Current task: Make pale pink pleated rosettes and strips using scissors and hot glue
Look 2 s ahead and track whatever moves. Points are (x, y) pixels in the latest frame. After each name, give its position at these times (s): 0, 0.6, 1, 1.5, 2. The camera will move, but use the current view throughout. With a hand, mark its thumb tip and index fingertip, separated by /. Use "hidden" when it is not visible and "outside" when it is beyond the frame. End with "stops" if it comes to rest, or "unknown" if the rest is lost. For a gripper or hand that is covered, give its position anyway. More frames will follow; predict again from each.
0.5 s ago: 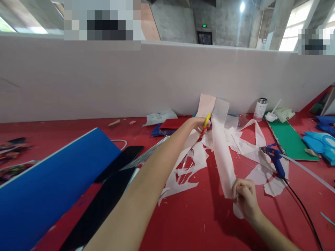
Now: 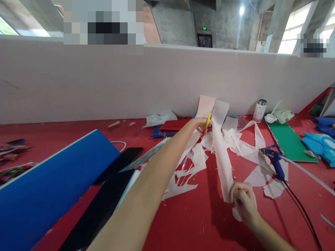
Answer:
left hand: (215, 127)/(213, 129) (213, 126)/(211, 127) (213, 126)/(211, 126) (215, 124)/(214, 125) (217, 121)/(216, 122)

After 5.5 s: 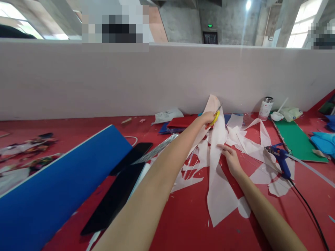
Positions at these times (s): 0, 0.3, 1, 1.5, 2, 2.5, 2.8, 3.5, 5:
scissors with yellow and red handles: hidden (215, 116) (208, 120) (203, 142) (212, 152) stops
opaque peach-pink fabric strip: (210, 107) (210, 107) (210, 107) (210, 107) (210, 107) (210, 107) (210, 107) (210, 107) (189, 135)
translucent pale pink fabric strip: (216, 155) (216, 155) (218, 156) (225, 158) (215, 160) (204, 164) (201, 157) (200, 190) (203, 183)
right hand: (223, 152)/(217, 146) (224, 153)/(217, 147) (225, 151)/(221, 145) (231, 150)/(230, 145) (230, 153)/(228, 143) (243, 142)/(242, 130) (250, 141)/(252, 123) (272, 204)/(271, 181) (214, 191)/(207, 190)

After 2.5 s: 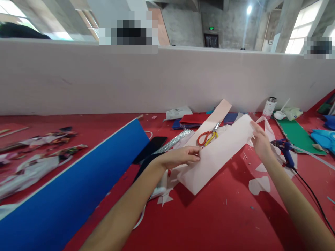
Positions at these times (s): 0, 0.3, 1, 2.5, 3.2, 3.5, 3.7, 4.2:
opaque peach-pink fabric strip: (197, 137) (197, 137) (197, 137) (205, 126) (201, 123) (198, 111) (211, 124) (218, 114)
translucent pale pink fabric strip: (220, 151) (217, 145) (215, 174) stops
left hand: (201, 162)/(204, 160) (184, 157)/(187, 154) (187, 152)/(187, 153) (210, 134)/(210, 134) (198, 112)/(196, 111) (216, 102)/(217, 101) (225, 128)/(228, 127) (214, 114)/(216, 115)
right hand: (253, 133)/(251, 123) (260, 131)/(261, 117) (278, 184)/(276, 167) (227, 176)/(221, 175) stops

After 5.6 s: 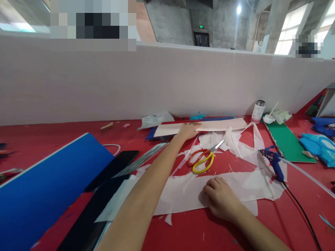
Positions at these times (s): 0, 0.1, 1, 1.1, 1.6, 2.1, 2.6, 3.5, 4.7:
scissors with yellow and red handles: (206, 157) (206, 157) (210, 158) (210, 157) (218, 160) (216, 159) (214, 158) (220, 158) (220, 158)
left hand: (198, 131)/(203, 125) (200, 132)/(204, 127) (208, 161)/(203, 157) (207, 160)/(203, 157) (218, 162)/(211, 162) (212, 161)/(209, 160) (213, 161)/(207, 161) (219, 161)/(214, 158) unknown

